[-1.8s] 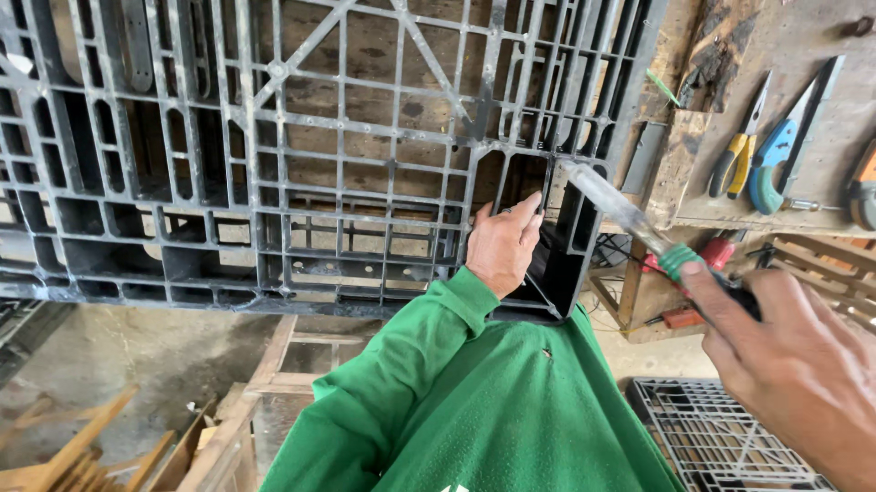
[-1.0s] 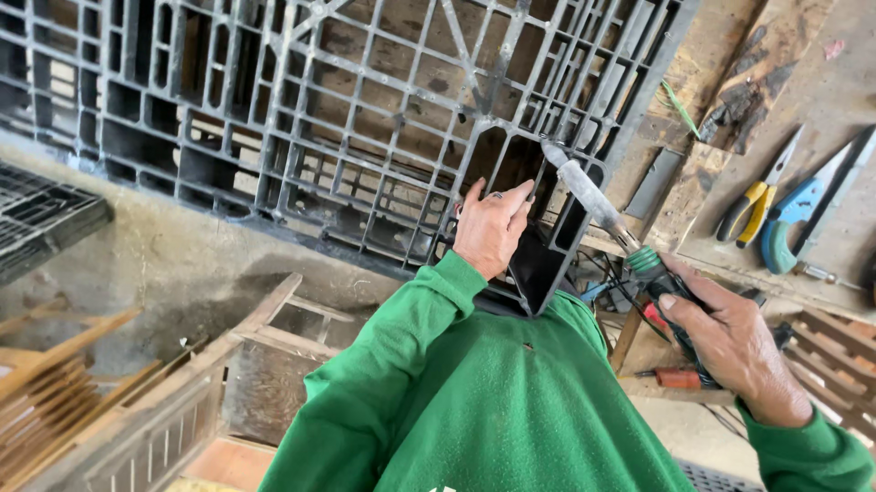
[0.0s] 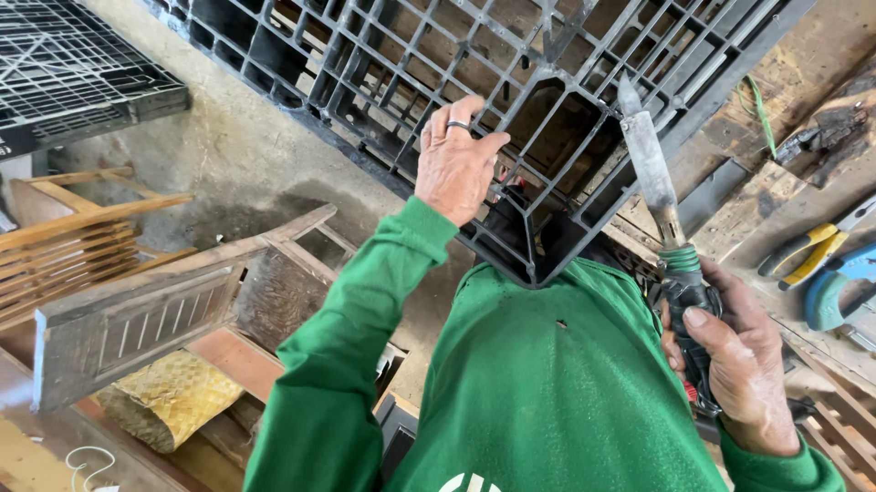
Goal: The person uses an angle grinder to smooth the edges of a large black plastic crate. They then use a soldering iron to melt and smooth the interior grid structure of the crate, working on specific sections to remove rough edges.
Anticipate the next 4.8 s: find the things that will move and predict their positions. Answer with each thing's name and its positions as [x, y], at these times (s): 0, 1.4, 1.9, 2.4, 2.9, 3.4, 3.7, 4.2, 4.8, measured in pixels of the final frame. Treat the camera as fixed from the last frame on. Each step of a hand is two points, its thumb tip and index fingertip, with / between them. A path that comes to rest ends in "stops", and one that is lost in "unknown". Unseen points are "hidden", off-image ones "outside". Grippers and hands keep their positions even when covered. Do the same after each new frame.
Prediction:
soldering iron with green and black handle: [675, 246] [577, 256] [642, 273] [732, 248] [733, 219] [732, 246] [722, 274] stops
left hand: [490, 164]/[501, 141] [506, 128]/[527, 129] [523, 140]/[548, 126] [519, 204]/[531, 181] [498, 181]/[520, 166] [489, 183]/[496, 173] [478, 183]/[506, 169] [473, 184]/[500, 168] [476, 182]/[503, 175]
right hand: [693, 316]/[693, 259] [523, 298]/[563, 281] [582, 297]/[620, 288] [686, 273]/[722, 266] [673, 261]/[731, 242] [702, 274]/[737, 262] [544, 228]/[557, 217] [503, 202]/[522, 178] [499, 200]/[509, 187]

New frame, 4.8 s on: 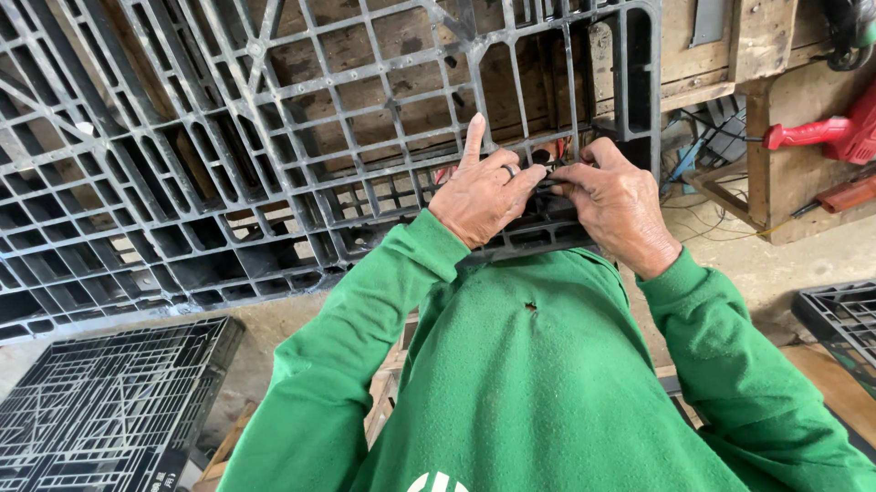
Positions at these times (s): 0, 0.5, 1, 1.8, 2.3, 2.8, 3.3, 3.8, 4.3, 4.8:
left hand: [525, 195]/[541, 168] [509, 156]/[523, 126] [518, 151]/[510, 137] [514, 154]/[504, 146] [510, 154]/[493, 148] [512, 147]/[498, 145] [511, 150]/[501, 141] [514, 154]/[504, 145] [510, 157]/[498, 145] [503, 137]/[496, 134]
right hand: [561, 190]/[557, 172] [560, 188]/[560, 173] [559, 188]/[561, 171] [531, 172]/[540, 176] [522, 161]/[531, 158] [522, 160]/[532, 155] [519, 155]/[528, 154] [526, 163]/[537, 175] [526, 164]/[535, 164] [560, 158]/[561, 143]

